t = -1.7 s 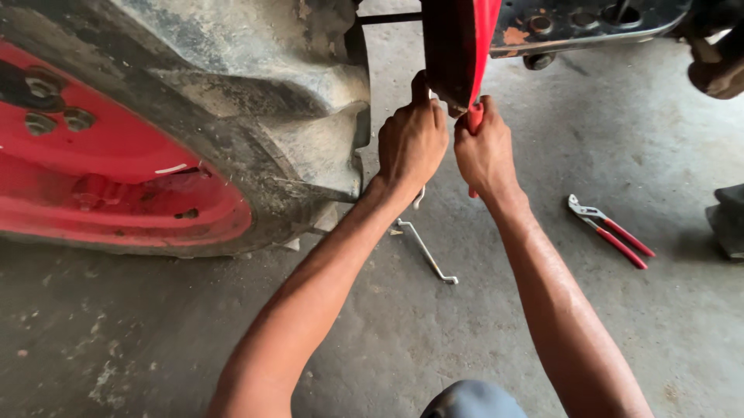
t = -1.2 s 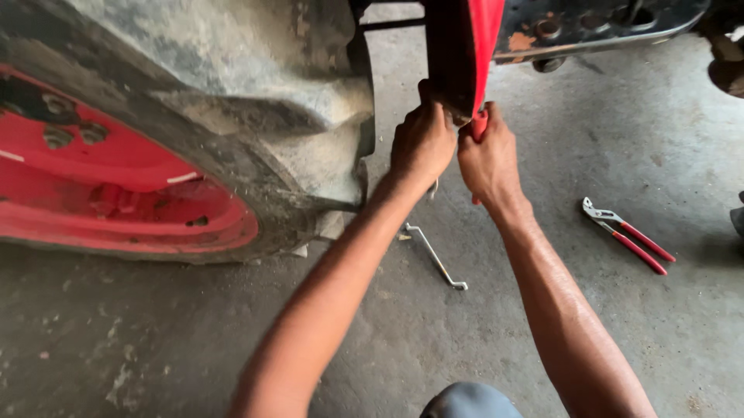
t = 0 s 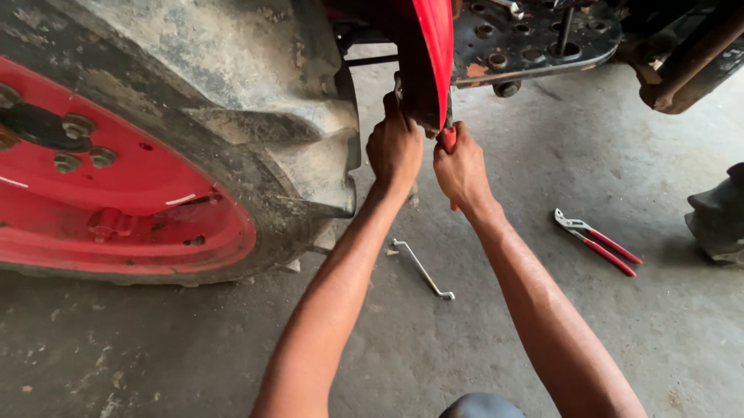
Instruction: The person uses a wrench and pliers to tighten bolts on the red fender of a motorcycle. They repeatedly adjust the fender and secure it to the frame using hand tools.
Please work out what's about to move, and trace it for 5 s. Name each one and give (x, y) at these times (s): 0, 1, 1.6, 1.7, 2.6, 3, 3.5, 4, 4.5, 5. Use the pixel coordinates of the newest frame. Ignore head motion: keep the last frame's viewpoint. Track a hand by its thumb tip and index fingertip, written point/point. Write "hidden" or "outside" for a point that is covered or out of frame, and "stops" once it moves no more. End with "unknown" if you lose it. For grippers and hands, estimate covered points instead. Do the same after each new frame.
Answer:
silver offset ring wrench: (403, 130) (404, 173) hidden hidden hidden (404, 173) (402, 172) (400, 171) (398, 170) (389, 166)
left hand: (410, 108)/(398, 98) (411, 120)/(406, 110) (428, 95)/(419, 84) (424, 90)/(417, 90) (415, 110)/(409, 101) (411, 117)/(411, 107) (432, 95)/(419, 78) (415, 103)/(403, 90) (415, 120)/(404, 113) (400, 117)/(406, 102)

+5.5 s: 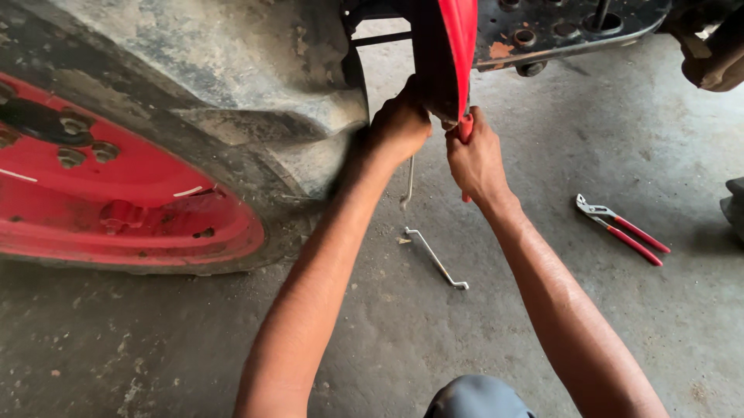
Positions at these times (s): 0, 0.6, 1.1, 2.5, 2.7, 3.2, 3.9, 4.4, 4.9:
silver offset ring wrench: (413, 156) (414, 152) (423, 137) hidden hidden (417, 158) (422, 119) (425, 134) (429, 148)
left hand: (419, 113)/(423, 91) (431, 97)/(434, 92) (437, 104)/(439, 95) (429, 93)/(416, 80) (424, 93)/(417, 74) (422, 89)/(439, 82) (417, 78)/(420, 60) (409, 70)/(418, 52) (428, 77)/(435, 64)

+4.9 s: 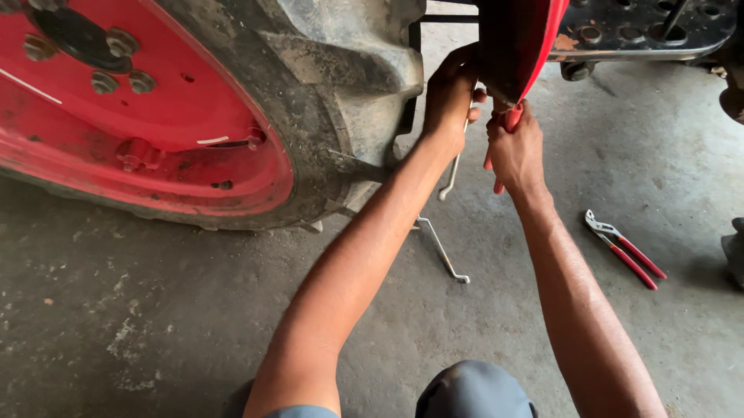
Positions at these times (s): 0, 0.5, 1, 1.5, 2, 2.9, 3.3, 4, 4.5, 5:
silver offset ring wrench: (463, 137) (457, 137) (452, 137) hidden hidden (447, 143) hidden hidden hidden hidden
left hand: (477, 65)/(486, 53) (478, 60)/(488, 55) (474, 71)/(484, 54) (473, 96)/(475, 78) (483, 52)/(479, 33) (482, 90)/(481, 93) (471, 96)/(469, 69) (478, 76)/(472, 54) (470, 92)/(462, 73) (477, 82)/(471, 69)
right hand: (497, 125)/(500, 116) (497, 126)/(500, 109) (499, 131)/(497, 126) (498, 132)/(495, 130) (494, 130)/(493, 130) stops

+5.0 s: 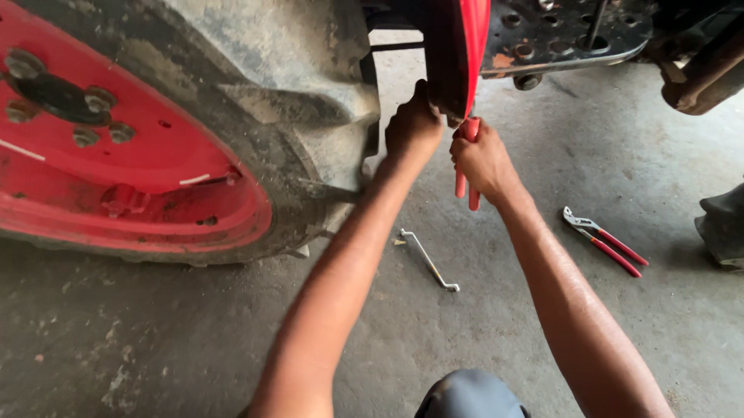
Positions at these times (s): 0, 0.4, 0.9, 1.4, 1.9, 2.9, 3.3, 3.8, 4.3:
silver offset ring wrench: hidden hidden hidden (421, 129) (428, 116) (447, 150) (441, 141) (434, 129) (426, 118)
left hand: (436, 102)/(429, 91) (445, 104)/(426, 78) (445, 104)/(431, 92) (426, 119)/(425, 105) (435, 121)/(423, 98) (455, 113)/(455, 91) (437, 82)/(428, 64) (426, 91)/(427, 74) (435, 111)/(429, 98)

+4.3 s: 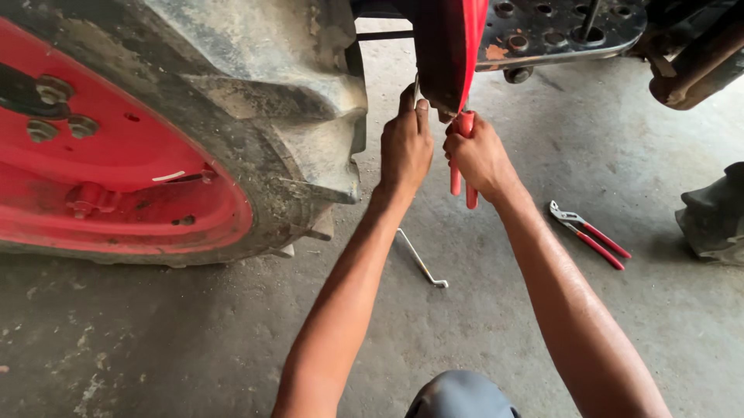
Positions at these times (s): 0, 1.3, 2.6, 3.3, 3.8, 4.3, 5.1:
silver offset ring wrench: (415, 110) hidden (418, 139) hidden hidden (404, 161) (397, 165)
left hand: (425, 104)/(418, 90) (435, 111)/(420, 84) (421, 116)/(424, 114) (427, 111)/(422, 95) (416, 105)/(409, 92) (422, 110)/(429, 116) (423, 100)/(415, 89)

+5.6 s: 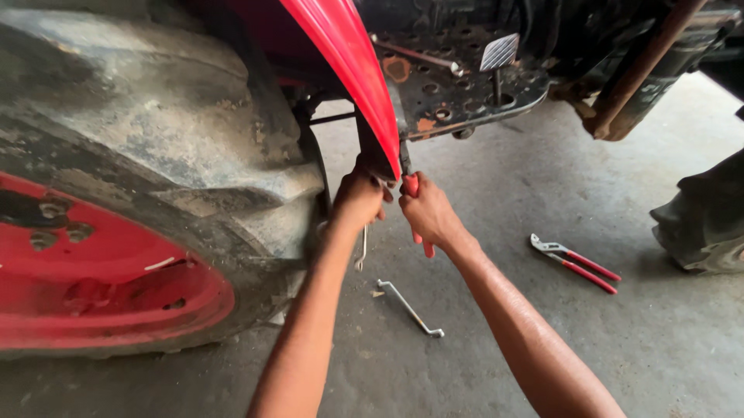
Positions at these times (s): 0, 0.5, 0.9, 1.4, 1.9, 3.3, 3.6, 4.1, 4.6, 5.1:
red-handled combination pliers: (413, 193) (412, 195) (409, 196) (411, 194) (413, 221) hidden (452, 308) stops
silver offset ring wrench: (365, 230) (370, 217) (375, 206) (380, 192) (381, 193) (373, 193) (374, 193) (375, 192) (378, 193) (368, 202)
silver offset ring wrench: (409, 308) (409, 308) (409, 308) (409, 308) (409, 308) (419, 192) (425, 184) (416, 181) (421, 187) (431, 210)
left hand: (380, 178)/(386, 178) (393, 173)/(387, 168) (390, 180)/(384, 173) (377, 169)/(385, 164) (366, 156)/(365, 145) stops
right hand: (408, 198)/(408, 194) (408, 201)/(409, 197) (404, 202)/(405, 195) (403, 207)/(401, 188) (402, 232)/(401, 224) (415, 207)/(417, 182) (419, 187)/(425, 154) (409, 182)/(420, 153) (415, 177)/(417, 156) (421, 155)/(410, 150)

